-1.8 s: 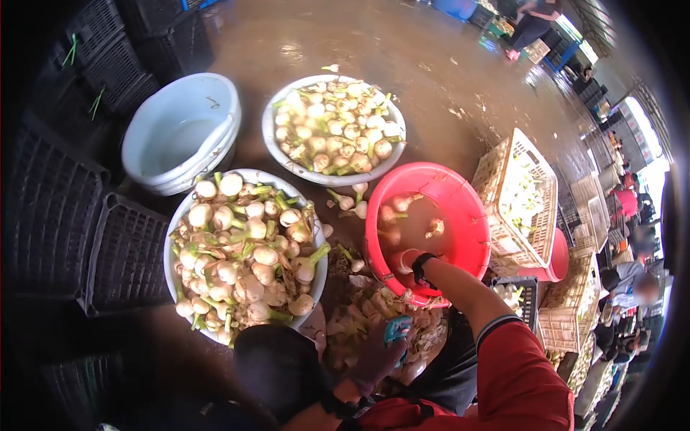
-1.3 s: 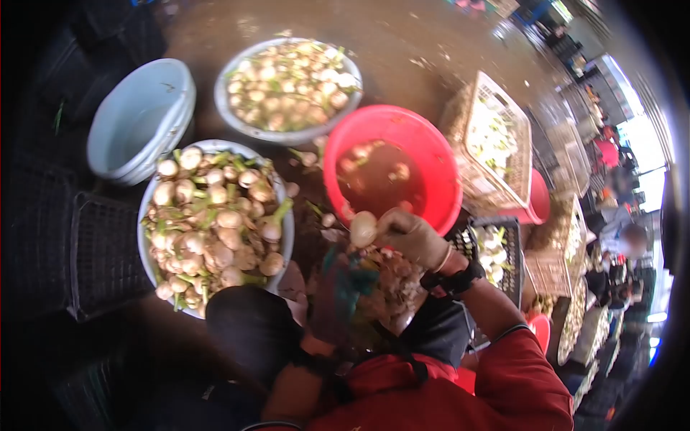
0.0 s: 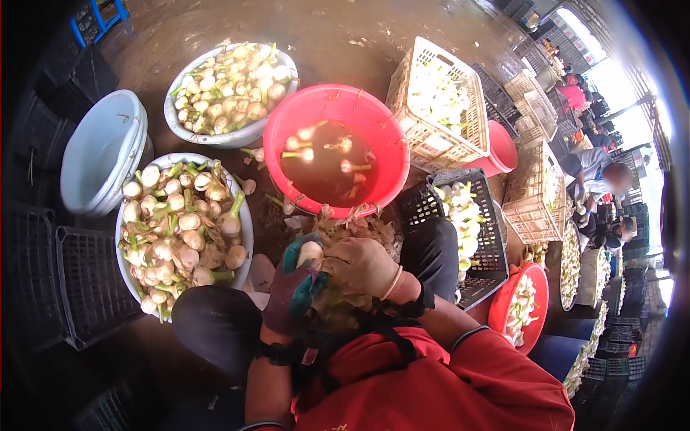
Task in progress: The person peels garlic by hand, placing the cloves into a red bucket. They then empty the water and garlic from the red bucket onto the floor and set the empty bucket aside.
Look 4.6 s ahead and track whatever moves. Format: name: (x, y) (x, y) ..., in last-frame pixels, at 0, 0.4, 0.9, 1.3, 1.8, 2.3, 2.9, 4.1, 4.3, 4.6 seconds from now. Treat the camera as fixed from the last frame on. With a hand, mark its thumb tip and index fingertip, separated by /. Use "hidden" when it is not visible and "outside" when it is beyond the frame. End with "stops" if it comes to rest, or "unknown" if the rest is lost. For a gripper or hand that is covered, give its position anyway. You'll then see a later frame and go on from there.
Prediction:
garlic bulb with green stem: (310, 255) (326, 265) (314, 253) (315, 258) (313, 259) (308, 254) hidden hidden hidden hidden
large garlic bulb with rough skin: (344, 144) (344, 144) (344, 144) (344, 144) (344, 144) (344, 144) (344, 144) (302, 233) (303, 241) (307, 244)
left hand: (318, 265)/(314, 240) (332, 286)/(332, 242) (315, 265)/(310, 237) (310, 268)/(307, 241) (302, 267)/(305, 246) (299, 259)/(302, 239) (331, 261)/(331, 242) (309, 247)/(297, 228) (311, 250)/(292, 230) (315, 259)/(302, 231)
right hand: (326, 269)/(329, 262) (338, 249)/(334, 248) (352, 248)/(350, 243) (346, 261)/(352, 256) (346, 247)/(348, 233) (354, 274)/(346, 242) (383, 147)/(384, 132) (322, 233)/(318, 221) (324, 240)/(323, 232) (329, 243)/(331, 241)

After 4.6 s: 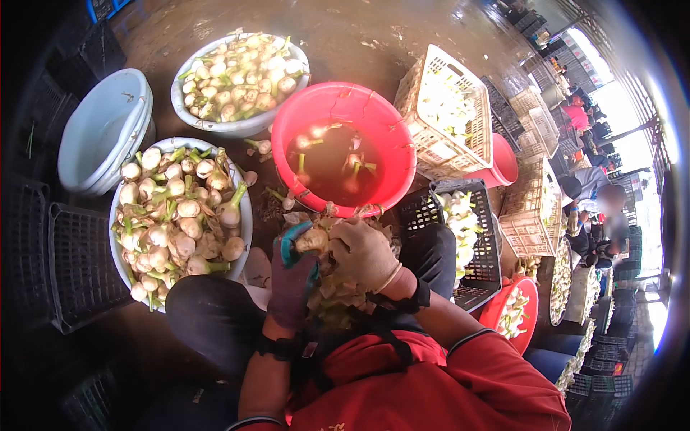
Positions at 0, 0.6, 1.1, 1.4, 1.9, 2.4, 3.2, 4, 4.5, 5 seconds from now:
large garlic bulb with rough skin: (313, 240) (316, 255) (335, 252) (329, 262) (342, 267) (345, 262) (326, 254) (345, 263) (302, 259) (310, 240)
left hand: (320, 256)/(308, 227) (324, 267)/(316, 236) (318, 258)/(314, 237) (318, 258)/(319, 251) (323, 265)/(325, 252) (326, 266)/(326, 258) (335, 275)/(324, 237) (338, 287)/(332, 245) (286, 255)/(296, 232) (310, 268)/(305, 244)
right hand: (335, 241)/(337, 239) (332, 244)/(336, 237) (335, 267)/(331, 230) (331, 277)/(321, 248) (346, 287)/(332, 246) (354, 275)/(341, 242) (346, 261)/(341, 250) (363, 255)/(356, 253) (433, 212)/(423, 193) (325, 260)/(336, 256)

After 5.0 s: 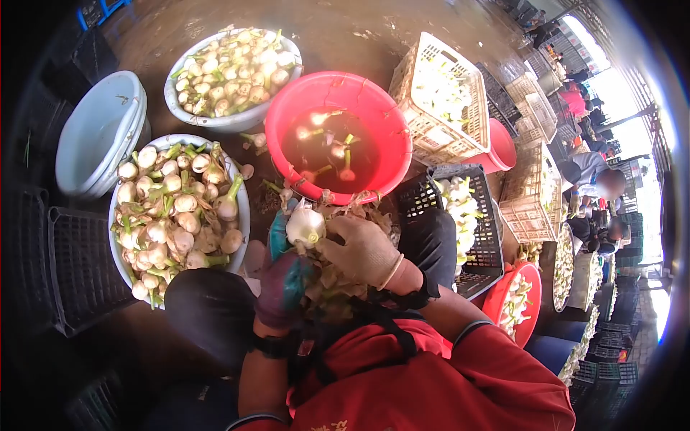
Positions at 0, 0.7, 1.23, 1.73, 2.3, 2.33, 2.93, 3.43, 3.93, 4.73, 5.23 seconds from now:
large garlic bulb with rough skin: (305, 226) (334, 251) (329, 232) (337, 244) (340, 239) (340, 240) (352, 245) (351, 254) (348, 250) hidden hidden
left hand: (307, 255)/(301, 230) (335, 268)/(321, 225) (317, 249)/(308, 231) (320, 260)/(326, 239) (334, 265)/(326, 247) (334, 264)/(326, 248) (320, 248)/(322, 239) (331, 263)/(327, 240) (342, 268)/(330, 252) (345, 282)/(345, 266) (334, 268)/(339, 226)
right hand: (322, 247)/(333, 243) (351, 243)/(359, 240) (339, 244)/(345, 231) (369, 246)/(358, 241) (356, 248)/(358, 241) (357, 248)/(358, 241) (380, 257)/(379, 255) (381, 248)/(378, 244) (362, 239)/(362, 239) (469, 118)/(469, 109) (308, 143)/(308, 135)

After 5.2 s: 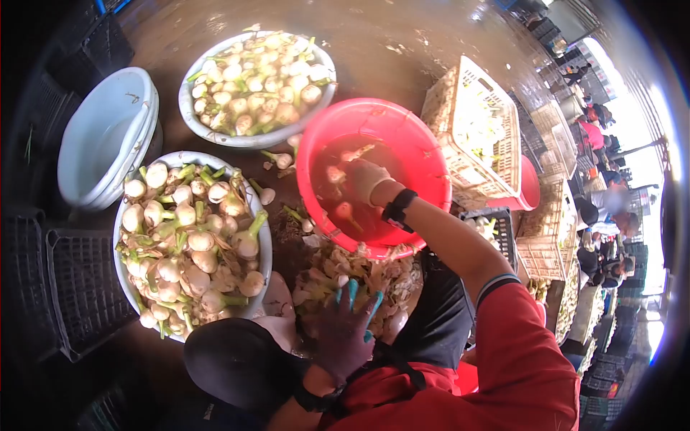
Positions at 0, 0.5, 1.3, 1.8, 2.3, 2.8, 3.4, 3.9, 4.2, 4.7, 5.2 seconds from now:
garlic bulb with green stem: hidden (336, 199) (349, 302) (356, 313) (358, 310) (367, 313) (356, 309) hidden hidden hidden hidden
garlic bulb with green stem: hidden hidden (370, 158) (370, 158) (370, 158) (370, 158) (370, 158) (370, 158) (370, 158) (345, 199) (336, 284)
left hand: (366, 329)/(377, 291) (364, 317)/(352, 279) (349, 311)/(342, 288) (360, 326)/(352, 297) (362, 325)/(358, 295) (372, 336)/(369, 304) (349, 312)/(347, 295) (363, 326)/(366, 304) (380, 335)/(382, 304) (370, 322)/(362, 287) (345, 309)/(329, 276)
right hand: (343, 182)/(342, 172) (340, 211)/(332, 192) (369, 304)/(373, 300) (376, 311)/(380, 308) (373, 320)/(377, 310) (384, 311)/(381, 304) (392, 322)/(387, 303) (494, 174)/(506, 155) (371, 188)/(372, 181) (350, 187)/(346, 184) (362, 293)/(359, 273)

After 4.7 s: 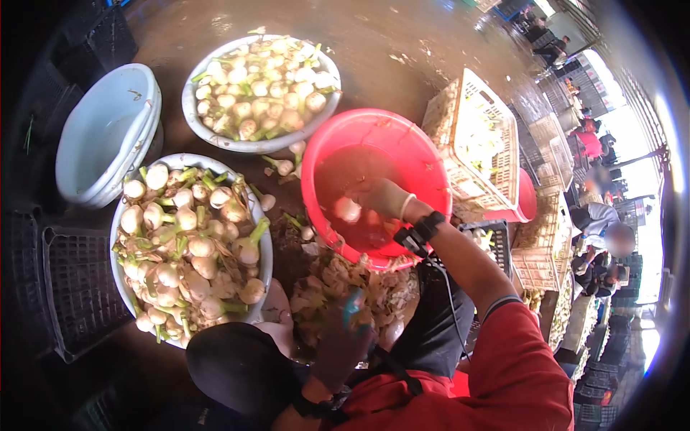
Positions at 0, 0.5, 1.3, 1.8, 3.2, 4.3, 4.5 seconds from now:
garlic bulb with green stem: (347, 209) (339, 294) (351, 313) (349, 313) (354, 318) hidden hidden
left hand: (372, 332)/(365, 298) (349, 320)/(333, 286) (356, 342)/(352, 307) (353, 333)/(356, 308) (349, 329)/(357, 310) (364, 319)/(362, 297) (363, 313)/(356, 289)
right hand: (354, 198)/(349, 195) (366, 304)/(363, 284) (376, 311)/(379, 311) (374, 334)/(374, 319) (372, 336)/(375, 323) (361, 209)/(359, 194) (362, 231)/(357, 215)

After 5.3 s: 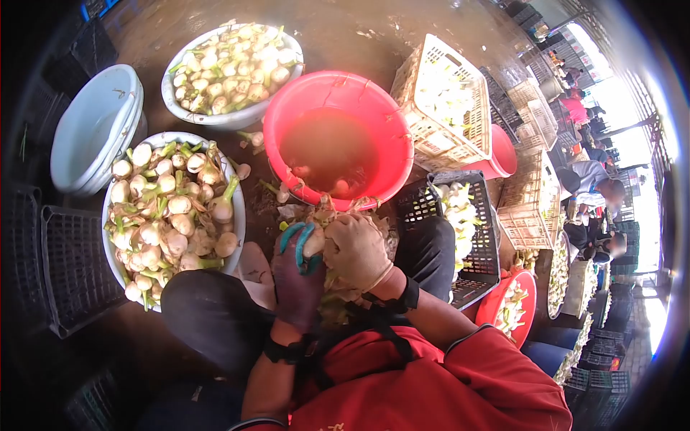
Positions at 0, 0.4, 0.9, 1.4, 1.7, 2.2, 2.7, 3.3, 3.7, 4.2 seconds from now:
garlic bulb with green stem: (313, 241) (310, 255) (324, 265) (307, 266) (279, 246) hidden hidden hidden hidden hidden
garlic bulb with green stem: (341, 187) (341, 187) (341, 187) (341, 187) (341, 187) (341, 187) (326, 206) (308, 230) (304, 241) (303, 243)
left hand: (318, 256)/(309, 225) (310, 266)/(307, 236) (328, 280)/(325, 234) (297, 265)/(304, 235) (265, 249)/(267, 226) (308, 251)/(312, 230) (314, 247)/(313, 227) (312, 248)/(299, 217) (305, 253)/(296, 229) (305, 256)/(293, 230)
right hand: (332, 238)/(334, 234) (351, 234)/(352, 231) (338, 252)/(337, 253) (382, 228)/(374, 225) (339, 266)/(330, 245) (408, 138)/(408, 122) (327, 182)/(325, 178) (323, 236)/(311, 218) (317, 233)/(323, 232) (321, 236)/(326, 236)

